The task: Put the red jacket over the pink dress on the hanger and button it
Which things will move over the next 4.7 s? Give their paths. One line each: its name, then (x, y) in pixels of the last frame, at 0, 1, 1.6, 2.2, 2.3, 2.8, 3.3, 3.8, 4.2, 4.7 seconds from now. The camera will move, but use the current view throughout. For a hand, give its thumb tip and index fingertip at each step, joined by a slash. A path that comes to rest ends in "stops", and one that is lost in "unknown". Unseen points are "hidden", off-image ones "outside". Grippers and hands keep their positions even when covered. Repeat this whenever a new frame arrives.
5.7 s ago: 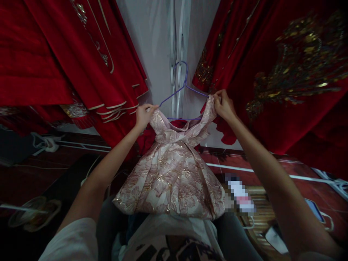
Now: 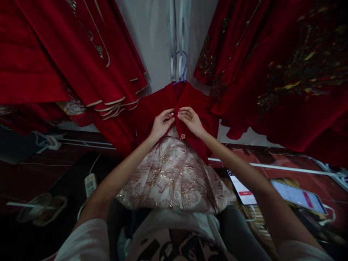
left hand: (174, 119)/(173, 111) (180, 118)/(178, 117) (179, 119)/(178, 117) (180, 118)/(181, 117) (178, 121)/(181, 117) (161, 142)/(160, 139) (176, 135)/(174, 134) (165, 129)/(165, 128) (158, 129)/(153, 123) (158, 128)/(155, 124)
right hand: (178, 116)/(181, 111) (181, 114)/(182, 113) (180, 117)/(182, 112) (181, 117)/(181, 111) (182, 123)/(183, 110) (193, 130)/(192, 134) (183, 131)/(188, 132) (173, 133)/(177, 131) (168, 126)/(172, 125) (161, 125)/(163, 122)

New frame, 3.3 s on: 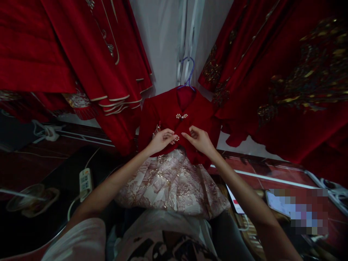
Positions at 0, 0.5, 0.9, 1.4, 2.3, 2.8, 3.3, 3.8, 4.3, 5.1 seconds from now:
left hand: (177, 137)/(174, 136) (166, 130)/(167, 130) (159, 130)/(154, 124) (159, 129)/(156, 124) (161, 123)/(160, 124) (162, 127)/(161, 125) (164, 146)/(160, 140) (167, 146)/(167, 143) (167, 145)/(164, 143) (166, 145)/(164, 142)
right hand: (183, 134)/(189, 135) (173, 135)/(178, 133) (170, 128)/(174, 126) (163, 126)/(165, 124) (165, 125)/(164, 121) (165, 125)/(164, 123) (176, 140)/(175, 139) (174, 149)/(175, 147) (167, 143)/(168, 141) (168, 142)/(168, 140)

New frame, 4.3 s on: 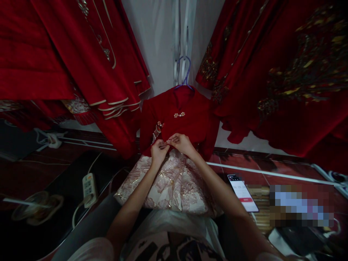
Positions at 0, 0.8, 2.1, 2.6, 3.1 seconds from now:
left hand: (168, 145)/(165, 143) (167, 144)/(165, 142) (157, 145)/(157, 144) stops

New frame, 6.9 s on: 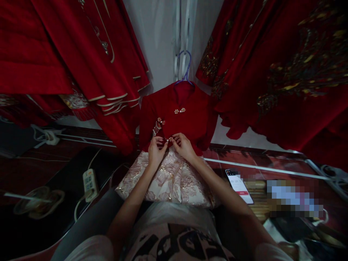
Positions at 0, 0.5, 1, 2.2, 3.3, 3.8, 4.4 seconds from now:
red jacket: (177, 119) (177, 118) (177, 119) (179, 119) (182, 120) (182, 118) (181, 100)
left hand: (167, 142)/(163, 138) (168, 141)/(165, 140) (168, 141)/(165, 140) (163, 122)/(164, 123) (184, 113)/(185, 113) (182, 108)/(180, 102) (143, 96)/(144, 93)
right hand: (173, 140)/(173, 138) (171, 139)/(172, 139) (171, 140)/(171, 139) (176, 144)/(175, 142) (188, 149)/(185, 146) (184, 107)/(182, 102) (211, 95)/(213, 98)

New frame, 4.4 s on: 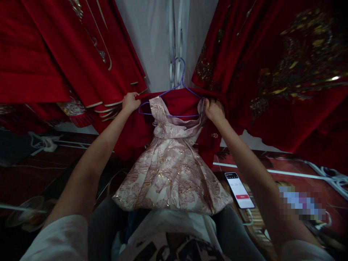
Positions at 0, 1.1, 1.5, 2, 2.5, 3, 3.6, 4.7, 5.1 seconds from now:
red jacket: (177, 105) (185, 123) (185, 123) (185, 123) (185, 123) (185, 123) (185, 123) (146, 133) (150, 120)
left hand: (140, 102)/(141, 99) (144, 112)/(143, 116) (179, 124)/(178, 125) (179, 129)/(178, 130) (178, 129)/(178, 130) (179, 117)/(180, 120) (143, 113)/(143, 115) (147, 118)/(142, 119) (164, 88)/(161, 86)
right hand: (206, 99)/(209, 102) (220, 112)/(226, 115) (209, 111)/(208, 112) (226, 112)/(229, 113) (227, 112)/(229, 113) (212, 95)/(210, 96) (212, 96)/(211, 98) stops

